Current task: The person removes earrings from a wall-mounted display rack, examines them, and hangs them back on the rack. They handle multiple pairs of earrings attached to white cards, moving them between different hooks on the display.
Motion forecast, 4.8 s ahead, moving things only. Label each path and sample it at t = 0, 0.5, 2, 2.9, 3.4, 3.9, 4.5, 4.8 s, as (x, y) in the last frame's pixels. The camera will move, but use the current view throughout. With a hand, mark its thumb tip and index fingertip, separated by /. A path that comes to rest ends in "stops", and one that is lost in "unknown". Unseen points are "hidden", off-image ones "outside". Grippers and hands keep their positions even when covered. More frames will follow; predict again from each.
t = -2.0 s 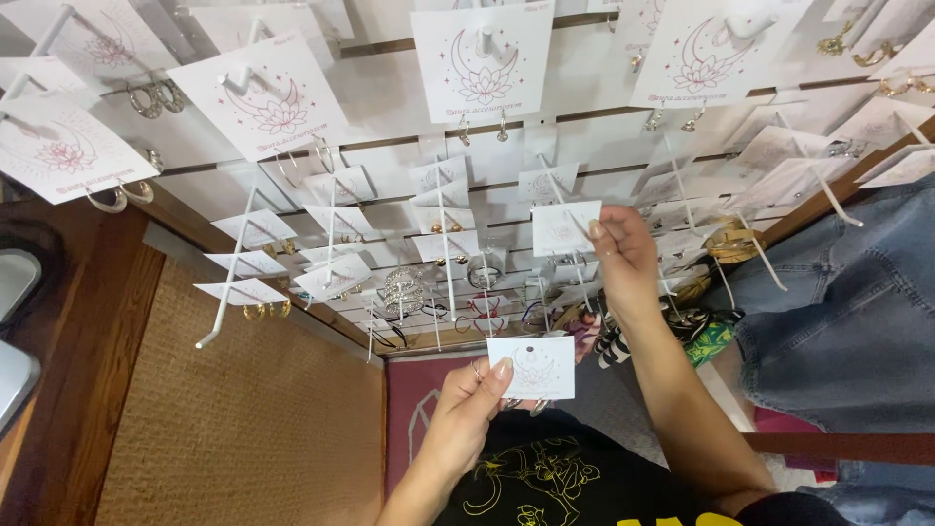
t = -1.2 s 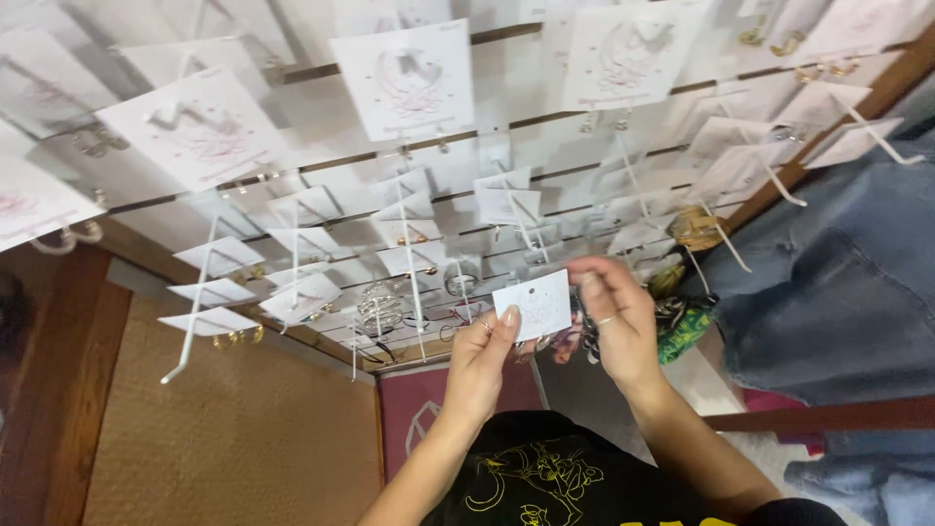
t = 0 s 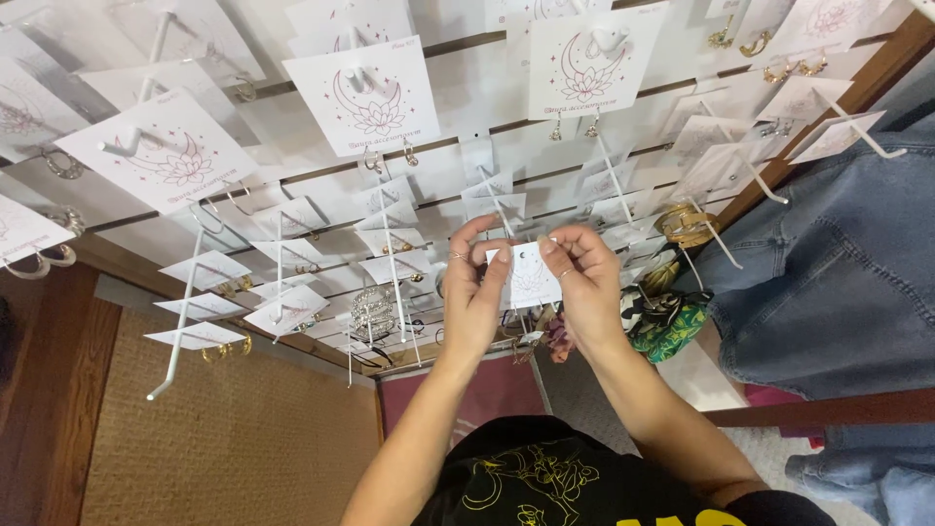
white earring card with silver hoops: (524, 273) (520, 274) (500, 234) stops
left hand: (502, 252)/(491, 221) (487, 248)/(479, 221) (489, 249)/(464, 221) (441, 290)/(481, 263) (467, 333)/(485, 309) (374, 414)/(363, 382) (279, 327)/(282, 322) (273, 337)/(267, 329)
right hand: (543, 237)/(545, 240) (529, 237)/(532, 238) (522, 219)/(522, 204) (566, 255)/(528, 247) (549, 288)/(515, 287) (462, 403)/(453, 399) (353, 371)/(347, 370) (343, 388)/(339, 376)

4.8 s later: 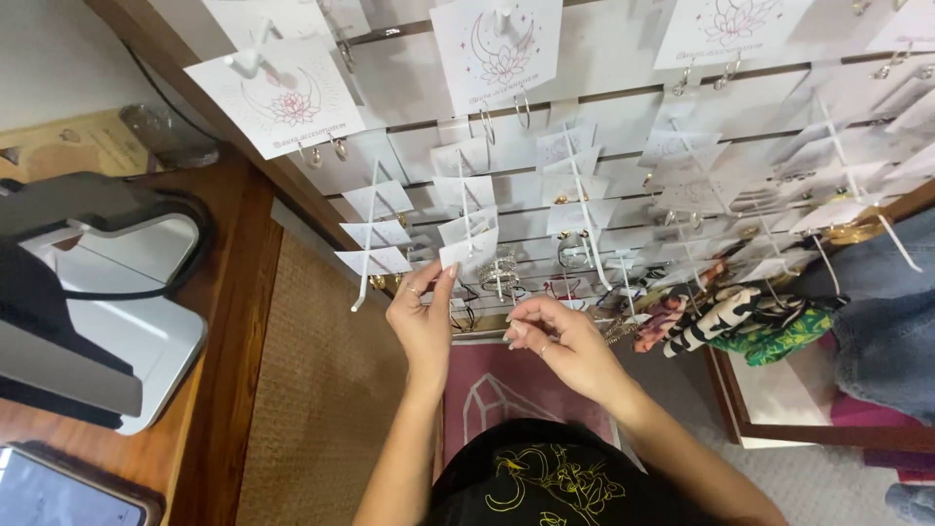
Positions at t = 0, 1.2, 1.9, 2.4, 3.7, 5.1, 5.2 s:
white earring card with small hoops: (469, 251) (478, 275) (593, 331) (603, 317) (585, 233) stops
left hand: (453, 270)/(449, 260) (426, 275)/(451, 256) (564, 348)/(573, 334) (582, 326)/(578, 304) (514, 277)/(503, 244) (461, 258)/(448, 251) (463, 259)/(447, 245)
right hand: (518, 329)/(510, 317) (491, 260)/(494, 232) (612, 325)/(619, 290) (625, 306)/(630, 279) (609, 227)/(608, 208) (587, 337)/(585, 318) (585, 339)/(582, 321)

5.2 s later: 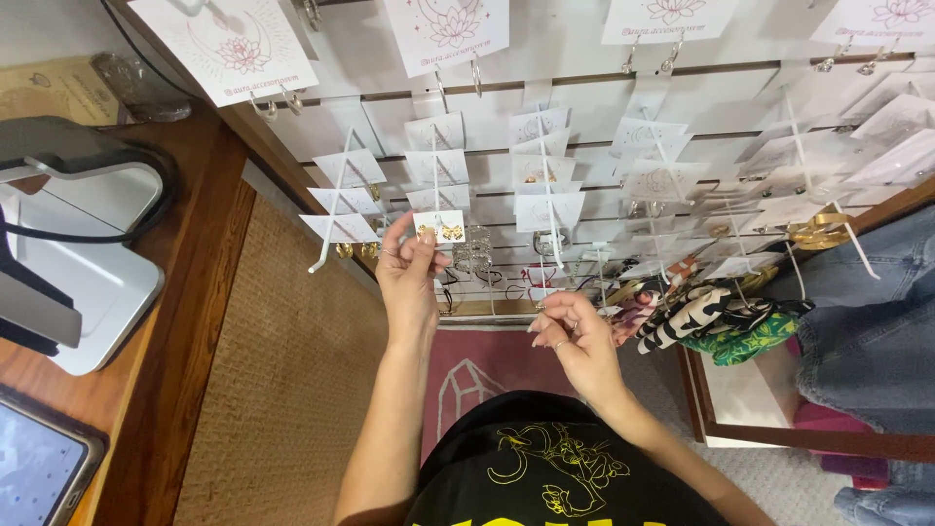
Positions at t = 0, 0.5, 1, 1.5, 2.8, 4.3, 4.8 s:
small card with gold stud earrings: (440, 228) (441, 239) (474, 279) (530, 339) (553, 269) (547, 214) (547, 214)
white earring card with gold drop earrings: (438, 199) (438, 199) (438, 199) (438, 199) (438, 199) (451, 251) (441, 255)
left hand: (429, 235)/(414, 220) (424, 247)/(419, 223) (455, 292)/(451, 269) (524, 347)/(512, 313) (531, 273)/(530, 230) (430, 252)/(427, 241) (414, 248)/(412, 231)
right hand: (543, 322)/(542, 305) (534, 333)/(530, 320) (535, 333)/(521, 314) (552, 331)/(540, 333) (575, 258)/(569, 262) (579, 300)/(572, 285) (536, 342)/(527, 333)

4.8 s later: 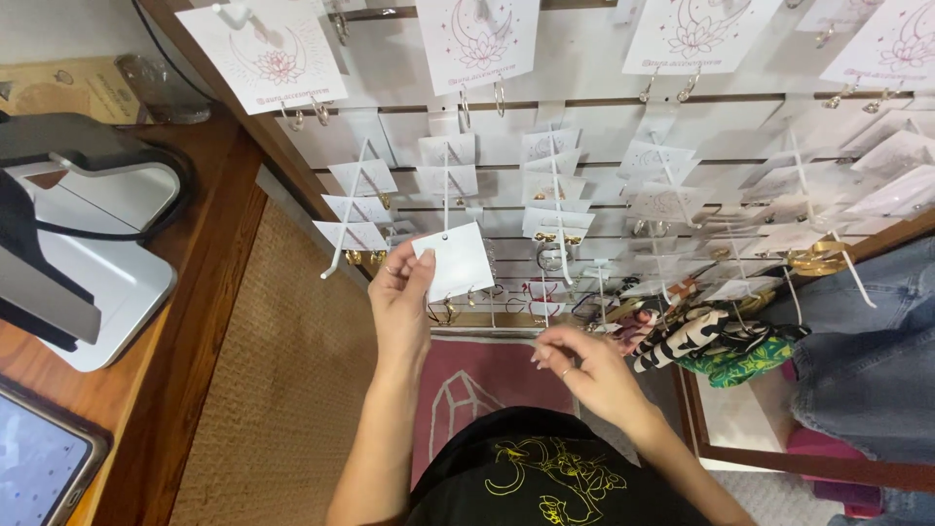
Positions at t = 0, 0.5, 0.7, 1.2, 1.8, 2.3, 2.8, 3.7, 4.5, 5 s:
white earring card with gold drop earrings: (453, 263) (486, 286) (478, 284) (518, 310) (542, 324) (578, 310) (586, 298) (593, 293) (581, 297) (566, 296)
white metal display hook with cards: (447, 183) (449, 326) (450, 389) (450, 389) hidden hidden hidden hidden hidden hidden
left hand: (427, 255)/(426, 237) (465, 285)/(466, 278) (457, 279)/(458, 271) (496, 297)/(498, 291) (525, 300)/(528, 301) (563, 318)/(561, 336) (557, 313)/(570, 336) (573, 354)/(565, 317) (563, 375)/(554, 328) (554, 357)/(548, 321)
right hand: (543, 353)/(534, 344) (548, 350)/(537, 331) (555, 335)/(545, 326) (558, 321)/(557, 296) (561, 312)/(550, 314) (600, 302)/(588, 301) (605, 285)/(594, 284) (607, 273)/(600, 282) (593, 274)/(590, 285) (577, 276)/(573, 282)

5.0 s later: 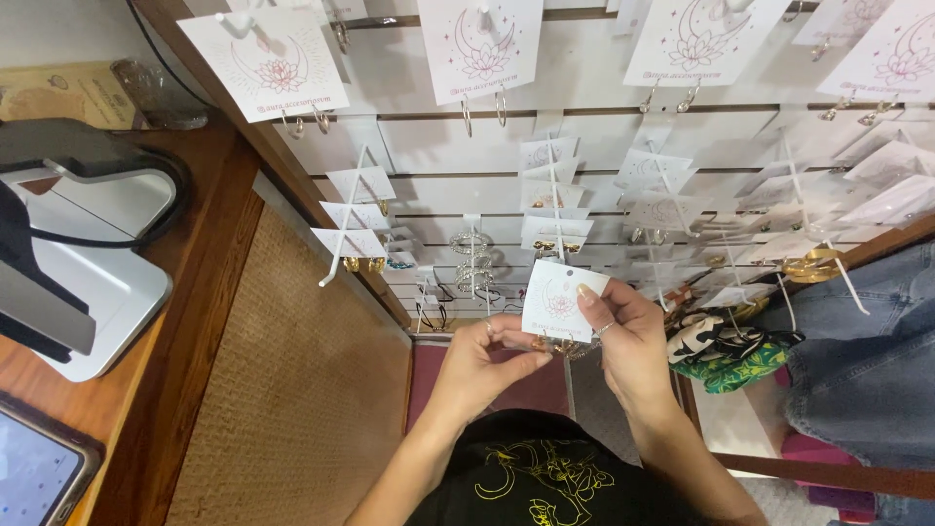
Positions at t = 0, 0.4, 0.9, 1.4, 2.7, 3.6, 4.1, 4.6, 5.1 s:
white earring card with gold drop earrings: (564, 302) (566, 299) (561, 300) (561, 303) (568, 319) (555, 356) (579, 351) (541, 376) (523, 370)
left hand: (552, 363)/(546, 328) (567, 377)/(568, 354) (560, 369)/(564, 351) (556, 364)/(560, 355) (557, 296)/(555, 265) (534, 352)/(537, 342) (564, 347)/(567, 341) (521, 348)/(518, 368) (444, 326)/(455, 333)
right hand: (575, 283)/(570, 288) (581, 286)/(576, 287) (577, 284)/(571, 290) (579, 289)/(574, 295) (585, 299)/(586, 281) (571, 356)/(566, 347) (595, 357)/(592, 342) (560, 368)/(548, 361) (537, 364)/(531, 359)

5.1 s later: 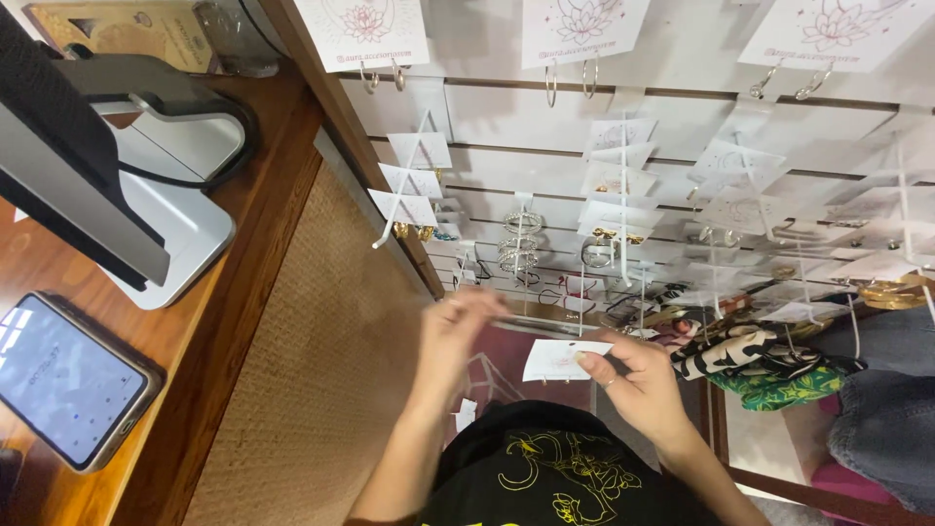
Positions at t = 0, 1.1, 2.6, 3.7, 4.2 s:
small card with gold stud earrings: (618, 226) (618, 226) (608, 226) (615, 282) (609, 240)
white earring card with gold drop earrings: (565, 361) (616, 320) (551, 311) (564, 336) (591, 335)
left hand: (490, 306)/(501, 314) (416, 234)/(414, 230) (538, 309)/(541, 304) (552, 329)/(560, 323) (579, 317)/(586, 314)
right hand: (582, 357)/(575, 350) (632, 324)/(630, 307) (646, 228)/(641, 211) (637, 272)/(628, 262) (637, 234)/(629, 228)

